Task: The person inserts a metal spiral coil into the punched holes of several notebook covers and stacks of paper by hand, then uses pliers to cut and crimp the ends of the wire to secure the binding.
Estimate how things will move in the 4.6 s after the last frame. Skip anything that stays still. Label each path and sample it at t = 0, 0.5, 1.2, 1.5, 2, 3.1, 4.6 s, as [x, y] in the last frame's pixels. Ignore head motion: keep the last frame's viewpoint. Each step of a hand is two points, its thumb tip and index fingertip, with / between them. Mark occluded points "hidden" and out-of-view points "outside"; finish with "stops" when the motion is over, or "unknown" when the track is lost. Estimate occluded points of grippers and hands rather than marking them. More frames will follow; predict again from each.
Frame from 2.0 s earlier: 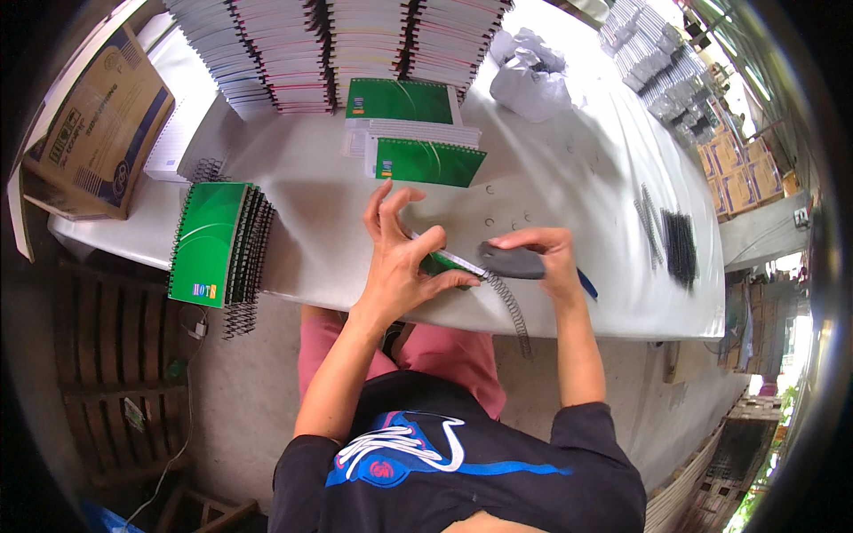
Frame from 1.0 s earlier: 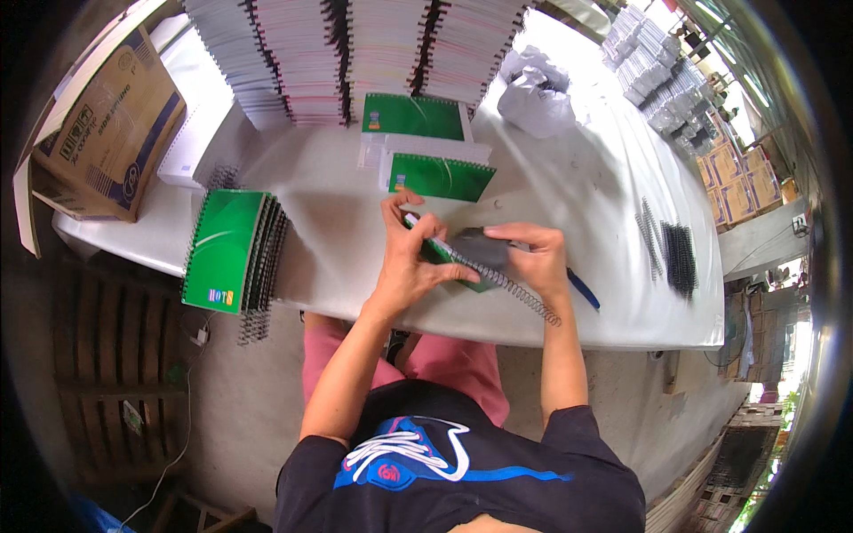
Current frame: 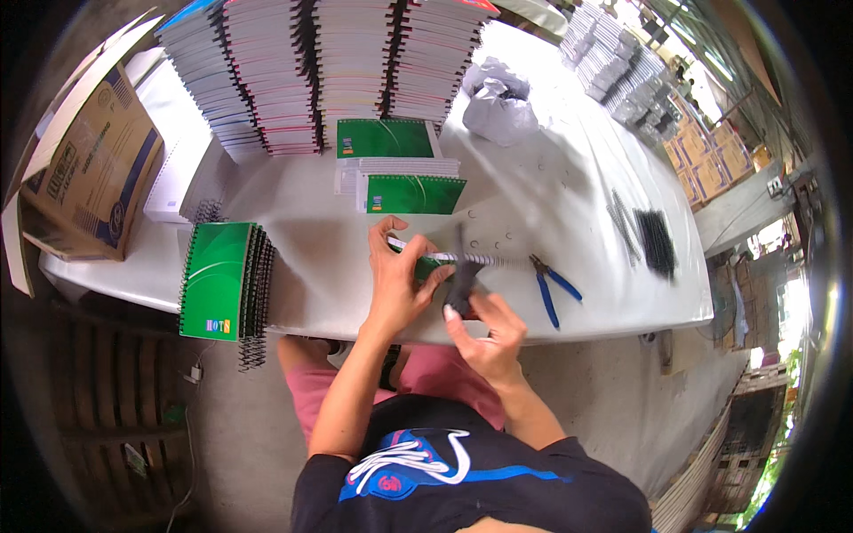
green notebook: [435, 268] [432, 274] [424, 272] [409, 264] [431, 276] [446, 272] [443, 293]
black spiral coil: [477, 260] [481, 278] [452, 283] [495, 314] [462, 275] [459, 256] [465, 296]
black rubber pad: [462, 280] [566, 288] [497, 291] [458, 286] [468, 224] [509, 263] [428, 261]
left hand: [444, 271]/[427, 253] [450, 284]/[420, 265] [446, 293]/[419, 257] [444, 290]/[395, 238] [428, 275]/[383, 231] [425, 275]/[411, 250] [440, 294]/[399, 257]
right hand: [454, 306]/[464, 274] [544, 318]/[551, 286] [474, 278]/[467, 267] [460, 267]/[452, 251] [476, 245]/[469, 223] [480, 315]/[499, 284] [445, 264]/[435, 252]

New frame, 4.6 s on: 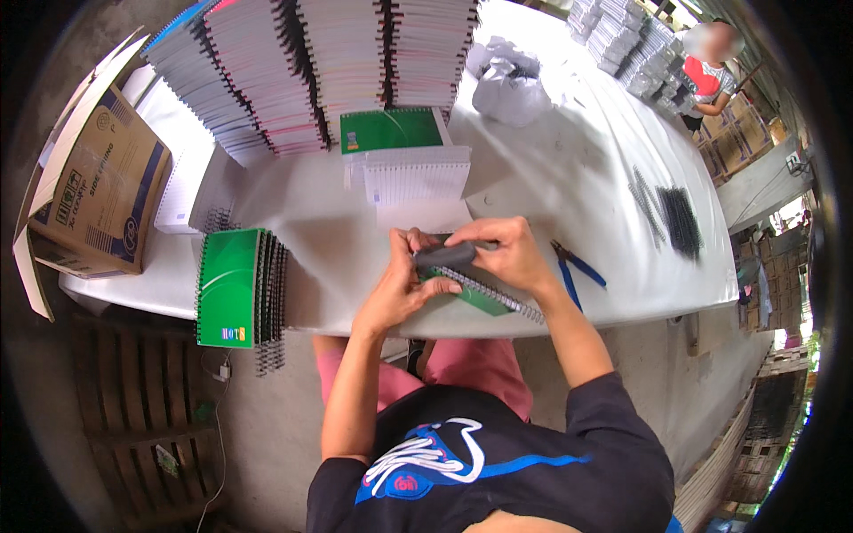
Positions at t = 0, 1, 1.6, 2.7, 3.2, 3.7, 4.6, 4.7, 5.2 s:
green notebook: [464, 288] [465, 247] [482, 244] [477, 257] [493, 252] [481, 261] [495, 249] [494, 246] [488, 246]
black spiral coil: [486, 290] [475, 227] [491, 226] [496, 245] [500, 238] [507, 249] [506, 246] [503, 245] [499, 240]
black rubber pad: [446, 255] [569, 209] stops
blue-handled pliers: [569, 265] [584, 266] [527, 293] [510, 278] [575, 229] [527, 293] [506, 312] [504, 316] [496, 318]
left hand: [460, 288]/[417, 251] [438, 247]/[427, 225] [450, 241]/[441, 226] [437, 245]/[448, 243] [472, 257]/[465, 246] [476, 267]/[469, 248] [468, 281]/[470, 260] stops
right hand: [465, 258]/[453, 245] [574, 281]/[596, 255] [510, 299]/[535, 260] [494, 289]/[515, 252] [561, 236]/[574, 197] [513, 308]/[523, 263] [498, 332]/[502, 287] [495, 337]/[498, 293] [482, 334]/[492, 291]

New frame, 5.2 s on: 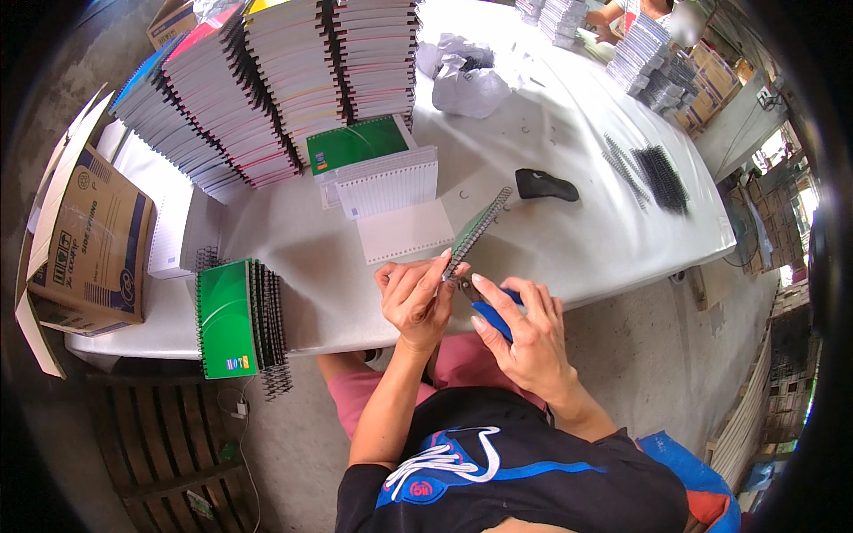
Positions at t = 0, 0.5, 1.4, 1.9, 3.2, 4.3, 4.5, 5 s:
green notebook: [469, 237] [439, 238] [187, 257] [235, 308] [222, 316] stops
black spiral coil: [480, 229] [437, 210] [322, 280] [268, 316] [250, 320] stops
blue-handled pliers: [488, 305] [535, 266] [561, 252] stops
left hand: [454, 272]/[449, 252] [397, 251]/[376, 231] [188, 417]/[169, 384] [197, 355]/[204, 325] [182, 411]/[172, 372] [373, 200]/[307, 187] [395, 209]/[327, 196] [385, 212]/[319, 188]
right hand: [479, 324]/[480, 280] [524, 284]/[538, 251] [182, 301]/[124, 285] [248, 241]/[235, 245] [248, 252]/[234, 229] [407, 198]/[433, 133] [404, 201]/[442, 139] [408, 202]/[447, 140]

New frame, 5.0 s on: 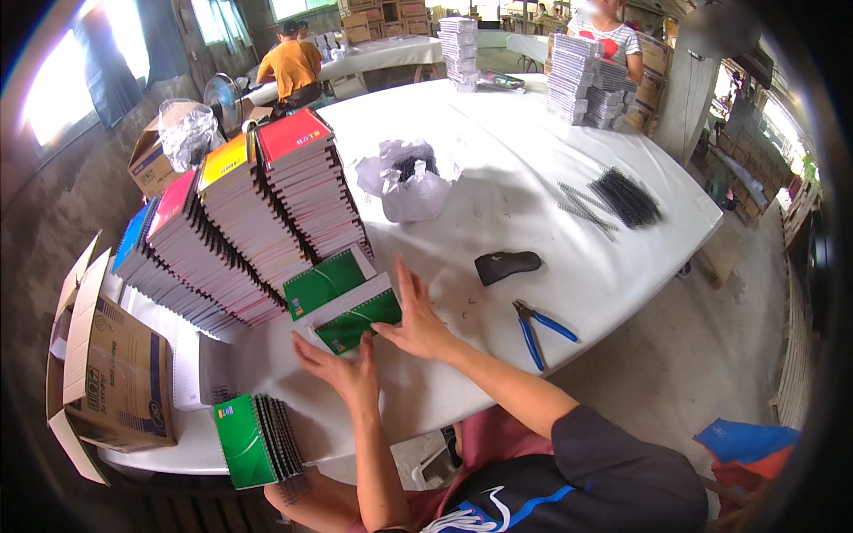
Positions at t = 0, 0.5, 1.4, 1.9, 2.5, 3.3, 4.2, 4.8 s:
blue-handled pliers: [533, 324] [540, 312] [541, 271] stops
green notebook: [357, 322] [368, 319] [367, 325] [369, 332] [365, 332] [368, 328] [371, 338] [374, 339]
black spiral coil: hidden hidden [572, 206] [577, 166] [462, 259] [419, 284] [433, 298] [437, 305]
left hand: [362, 334]/[300, 327] [369, 336]/[361, 297] [374, 355]/[363, 308] [382, 359]/[375, 315] [385, 354]/[379, 314] [392, 332]/[357, 292] [388, 342]/[369, 310] [390, 348]/[383, 321]
right hand: [381, 320]/[397, 258] [527, 338]/[514, 306] [589, 205]/[582, 200] [587, 185]/[573, 153] [461, 263]/[450, 251] [424, 291]/[395, 276] [420, 311]/[380, 285] [421, 309]/[385, 291]

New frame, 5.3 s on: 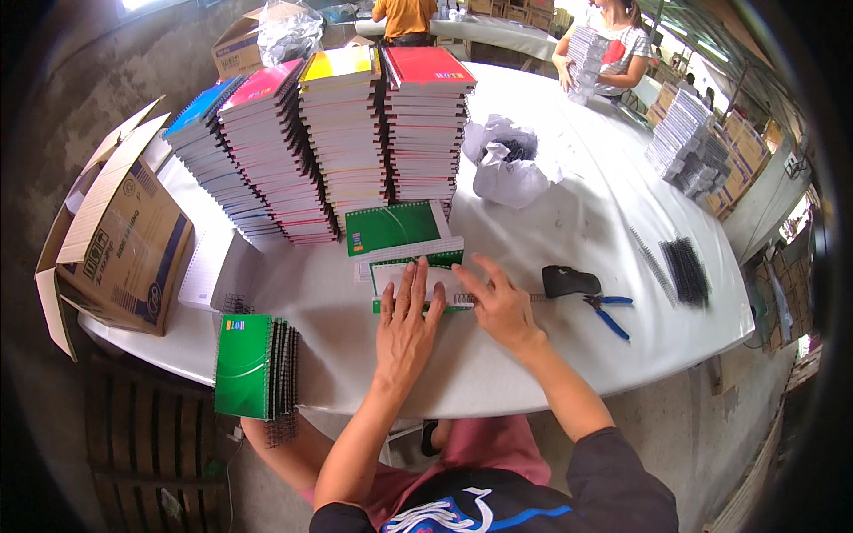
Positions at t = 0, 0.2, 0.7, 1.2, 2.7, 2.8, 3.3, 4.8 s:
black rubber pad: [569, 281] [569, 281] [569, 281] [569, 281] [569, 281] [569, 281] [560, 265] [528, 337]
green notebook: [421, 300] [421, 301] [440, 356] [446, 357] [455, 356] [457, 351] [446, 366] [436, 359]
black spiral coil: [496, 297] [478, 283] [530, 346] [527, 343] [530, 357] [525, 356] [512, 383] [511, 379]
left hand: [435, 311]/[435, 287] [446, 312]/[439, 287] [487, 370]/[459, 348] [489, 358]/[456, 344] [491, 359]/[461, 349] [489, 358]/[458, 346] [472, 378]/[440, 357] [474, 372]/[435, 353]
right hand: [478, 292]/[457, 265] [460, 292]/[455, 273] [523, 347]/[514, 332] [510, 352]/[505, 336] [505, 358]/[503, 346] [510, 352]/[502, 338] [574, 286]/[559, 260] [506, 347]/[485, 338]

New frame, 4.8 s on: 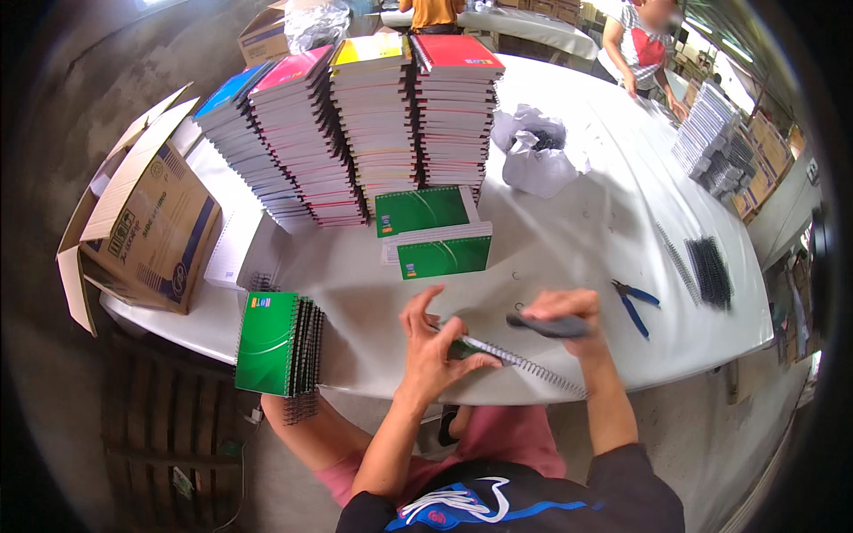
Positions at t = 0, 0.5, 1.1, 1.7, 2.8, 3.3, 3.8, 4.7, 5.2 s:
black rubber pad: [552, 325] [487, 344] [466, 347] [525, 252] stops
blue-handled pliers: [630, 298] [630, 298] [630, 298] [624, 290] [467, 329] [463, 330] [458, 347] [494, 375] [478, 402]
green notebook: [460, 344] [451, 337] [448, 331] [490, 348] [468, 333] [465, 343] [468, 347] [463, 312] [475, 311]
black spiral coil: [533, 368] [526, 362] [516, 363] [505, 340] [456, 329] [461, 328] [458, 335] [480, 305] [487, 304]
left hand: [497, 359]/[460, 338] [492, 348]/[445, 313] [500, 365]/[444, 310] [471, 343]/[461, 325] [458, 333]/[441, 322] [453, 336]/[443, 330] [457, 344]/[446, 334] [462, 347]/[455, 333] [463, 348]/[450, 340]
right hand: [530, 335]/[509, 324] [512, 329]/[489, 322] [484, 332]/[464, 320] [604, 295]/[622, 253] [492, 329]/[457, 307] [471, 339]/[439, 312] [483, 341]/[442, 327] [494, 387]/[493, 359] [483, 409]/[475, 384]

